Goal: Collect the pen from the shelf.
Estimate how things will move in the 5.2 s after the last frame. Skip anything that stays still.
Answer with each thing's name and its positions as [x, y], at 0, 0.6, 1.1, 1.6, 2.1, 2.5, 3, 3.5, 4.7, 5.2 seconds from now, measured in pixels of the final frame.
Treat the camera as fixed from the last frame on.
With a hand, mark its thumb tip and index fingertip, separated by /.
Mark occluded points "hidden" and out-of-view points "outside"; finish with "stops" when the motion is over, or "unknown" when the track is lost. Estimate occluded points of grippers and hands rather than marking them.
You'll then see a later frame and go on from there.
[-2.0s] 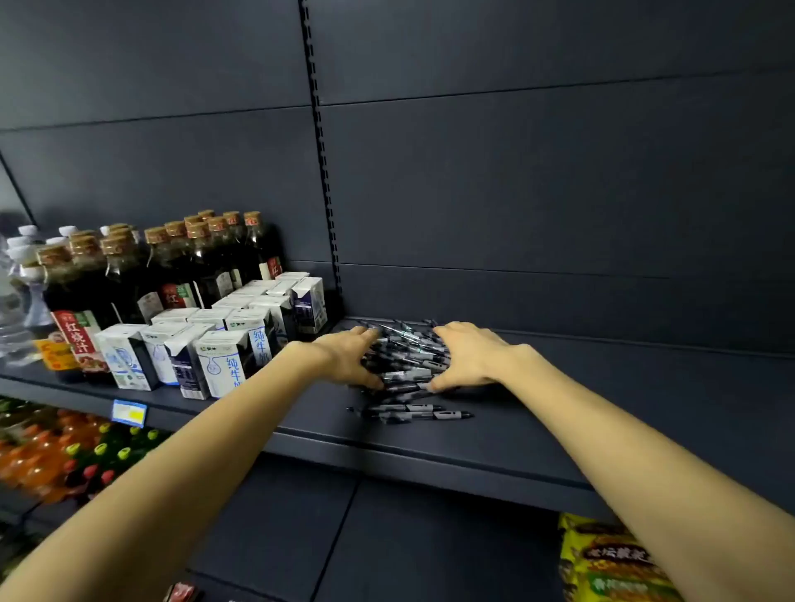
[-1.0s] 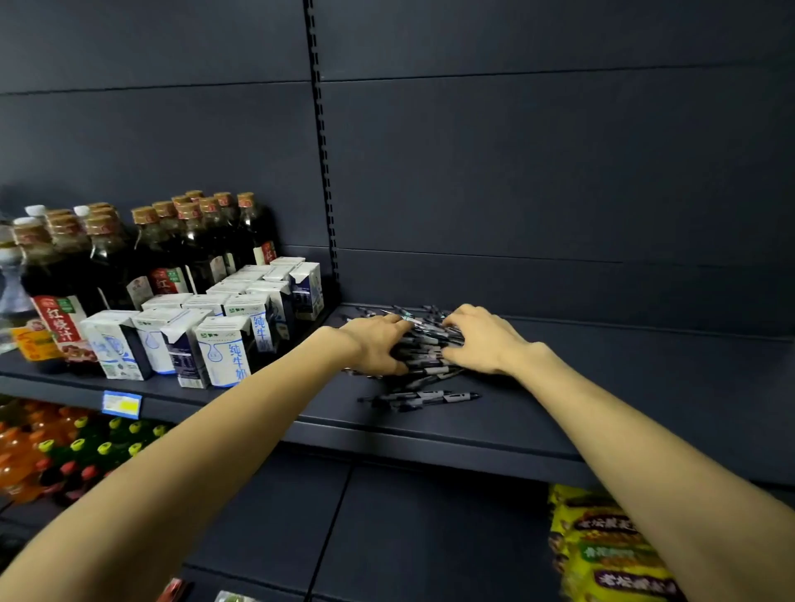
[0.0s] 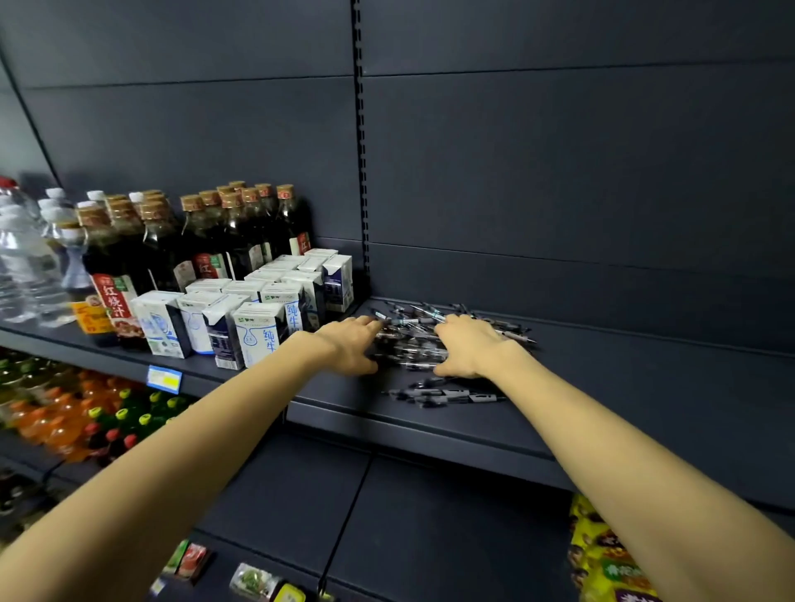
large bunch of gray gel pens: hidden hidden hidden hidden hidden hidden hidden [465, 349] [481, 344] [481, 340]
small bunch of gray gel pens: hidden hidden hidden hidden hidden hidden [501, 342] [538, 333] [558, 317] [583, 315]
left hand: [377, 365]/[381, 316] [375, 364]/[375, 320] [386, 362]/[388, 321] [390, 366]/[393, 324] [399, 372]/[400, 331] [402, 372]/[404, 333] [427, 371]/[424, 330] [454, 375]/[464, 325] [463, 362]/[472, 329] [461, 351]/[467, 335]
right hand: [435, 369]/[447, 342] [438, 353]/[453, 331] [460, 341]/[474, 332] [454, 347]/[472, 348] [454, 350]/[484, 359] [468, 352]/[481, 349] [514, 348]/[518, 349] [538, 337]/[549, 343] [557, 326]/[562, 345] [578, 323]/[586, 345]

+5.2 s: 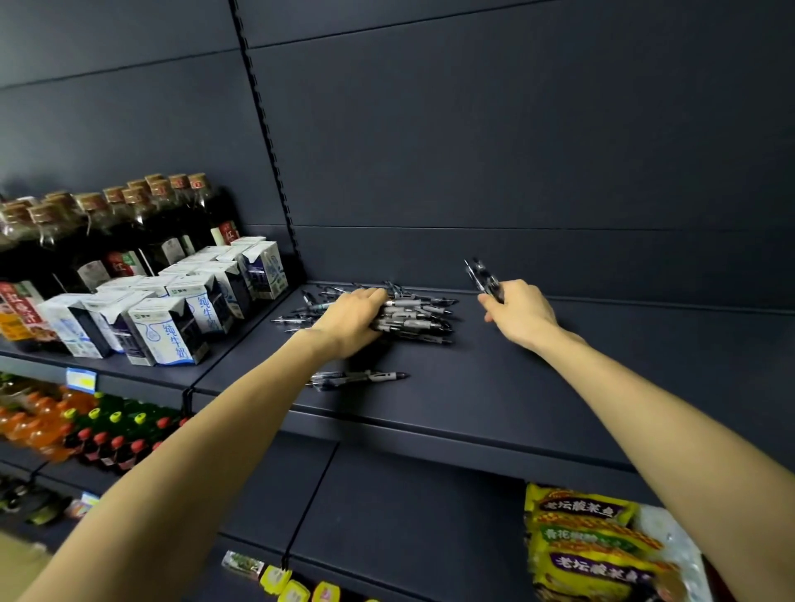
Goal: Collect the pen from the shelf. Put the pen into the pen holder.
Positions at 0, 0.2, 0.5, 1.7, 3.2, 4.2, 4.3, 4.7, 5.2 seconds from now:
large bunch of gray gel pens: [391, 318] [375, 293] [335, 245] [269, 260] outside outside outside outside outside
small bunch of gray gel pens: [487, 284] [483, 283] [472, 282] [381, 252] outside outside outside outside outside
left hand: [373, 330]/[376, 314] [370, 313]/[362, 298] [340, 271]/[331, 265] [292, 267]/[285, 264] outside outside outside outside outside
right hand: [484, 293]/[490, 315] [480, 292]/[485, 312] [468, 291]/[475, 312] [372, 260]/[369, 283] outside outside outside outside outside

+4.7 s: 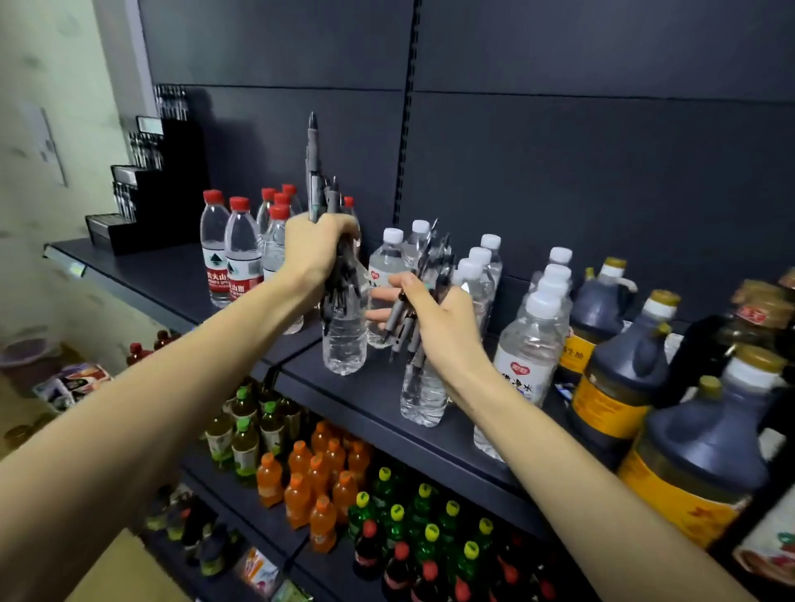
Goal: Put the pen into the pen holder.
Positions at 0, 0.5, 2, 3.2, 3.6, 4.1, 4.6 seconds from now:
large bunch of gray gel pens: [329, 233] [267, 190] [122, 184] [107, 137] stops
small bunch of gray gel pens: [421, 295] [319, 270] [155, 221] [146, 168] [148, 144] [157, 141] [148, 145]
left hand: [355, 232]/[351, 235] [290, 194]/[281, 194] [134, 189]/[126, 189] [112, 135]/[113, 134] [112, 138]/[112, 137] [107, 131]/[132, 139] [119, 141]/[110, 139]
right hand: [407, 275]/[387, 287] [306, 252]/[279, 273] [147, 203]/[149, 207] [144, 153]/[148, 160] [144, 128]/[151, 138] [150, 136]/[161, 146] [147, 145]/[146, 151]

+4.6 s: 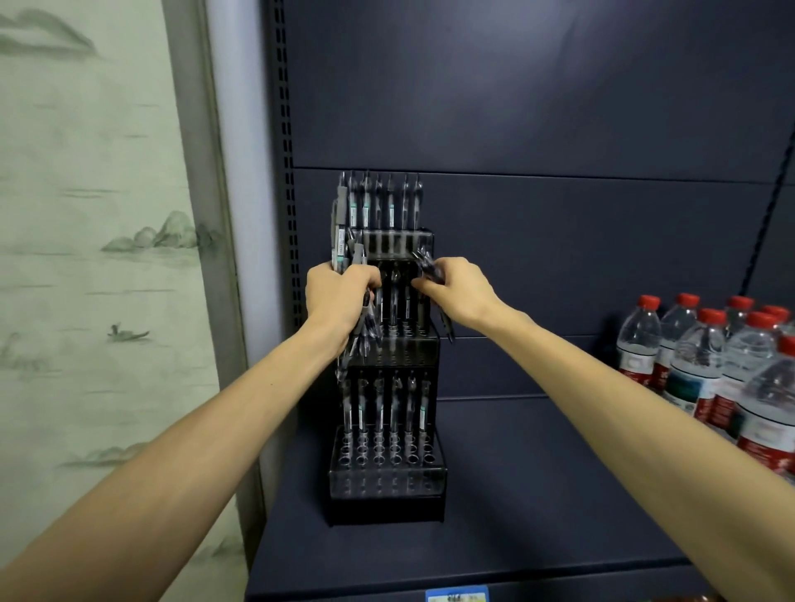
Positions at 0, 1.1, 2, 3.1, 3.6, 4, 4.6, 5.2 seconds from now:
large bunch of gray gel pens: [355, 281] [342, 299] [345, 300] stops
small bunch of gray gel pens: [432, 281] [469, 285] [443, 280] [444, 245] [420, 241] [411, 263] [462, 274] [438, 261]
left hand: [373, 286]/[357, 285] [364, 298]/[352, 296] [366, 301]/[353, 301] [369, 300]/[356, 302] [369, 300]/[356, 302] [367, 303]/[356, 304] [367, 303]/[358, 306] [374, 300]/[355, 304]
right hand: [415, 280]/[434, 293] [441, 264]/[460, 292] [417, 277]/[451, 291] [426, 227]/[435, 262] [399, 242]/[435, 250] [394, 271]/[431, 271] [454, 240]/[452, 277] [422, 249]/[452, 276]

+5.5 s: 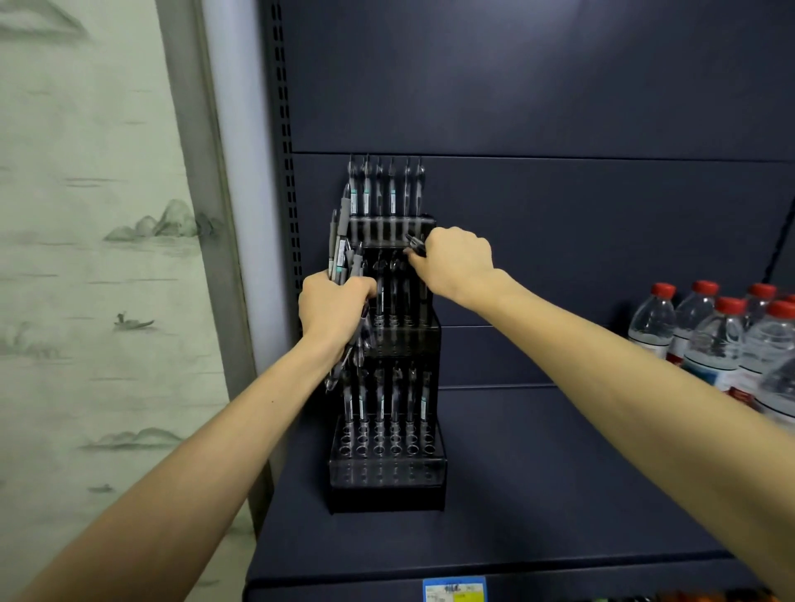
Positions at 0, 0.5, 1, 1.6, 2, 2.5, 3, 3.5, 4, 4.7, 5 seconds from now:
large bunch of gray gel pens: [349, 288] [348, 289] [346, 288] [347, 288] [347, 289] [347, 288] [338, 285] [328, 284] [319, 293] [305, 296] [311, 297]
gray gel pen: hidden hidden [432, 268] [413, 269] [413, 267] [399, 281] [393, 284] [388, 286] [381, 289] stops
gray gel pen: hidden hidden hidden hidden hidden hidden hidden [358, 341] [439, 386] [428, 381] [460, 349]
left hand: [374, 289]/[357, 293] [374, 290]/[356, 294] [372, 290]/[352, 295] [368, 291]/[353, 295] [369, 290]/[352, 295] [371, 290]/[354, 292] [366, 283]/[348, 285] [357, 282]/[345, 288] [346, 297]/[331, 299] [333, 302]/[320, 307] [339, 301]/[326, 304]
right hand: [409, 243]/[440, 263] [437, 220]/[453, 252] [441, 200]/[441, 241] [419, 228]/[425, 233] [408, 217]/[418, 226] [395, 238]/[415, 246] [360, 310]/[370, 310] [375, 288]/[373, 296] [465, 352]/[466, 352] [448, 421]/[418, 399] [450, 368]/[437, 347]

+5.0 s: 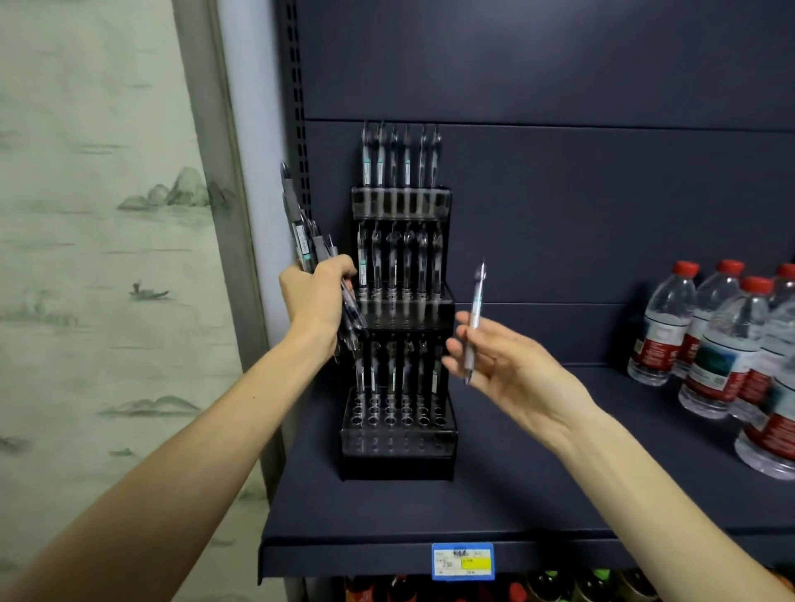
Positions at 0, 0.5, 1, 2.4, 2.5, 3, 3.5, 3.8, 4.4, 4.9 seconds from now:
large bunch of gray gel pens: [324, 268] [344, 257] [344, 262] [313, 314] [319, 309] [326, 303] [336, 305] [344, 303] stops
gray gel pen: [475, 323] [456, 233] [448, 236] [441, 267] stops
gray gel pen: hidden hidden hidden [420, 207] [424, 197] [439, 237] [428, 256] [425, 264] [438, 270] [438, 267]
left hand: [352, 273]/[339, 275] [371, 263]/[358, 266] [367, 273]/[360, 279] [333, 313]/[325, 318] [339, 310]/[330, 314] [344, 306]/[332, 312] [355, 309]/[343, 318] stops
right hand: [465, 340]/[451, 320] [442, 253]/[449, 246] [435, 254]/[449, 254] [430, 222]/[426, 204] [426, 228]/[431, 213] [433, 250]/[441, 249] [426, 261]/[430, 258] [426, 274]/[433, 261] [456, 264]/[461, 286] [451, 254]/[456, 269]

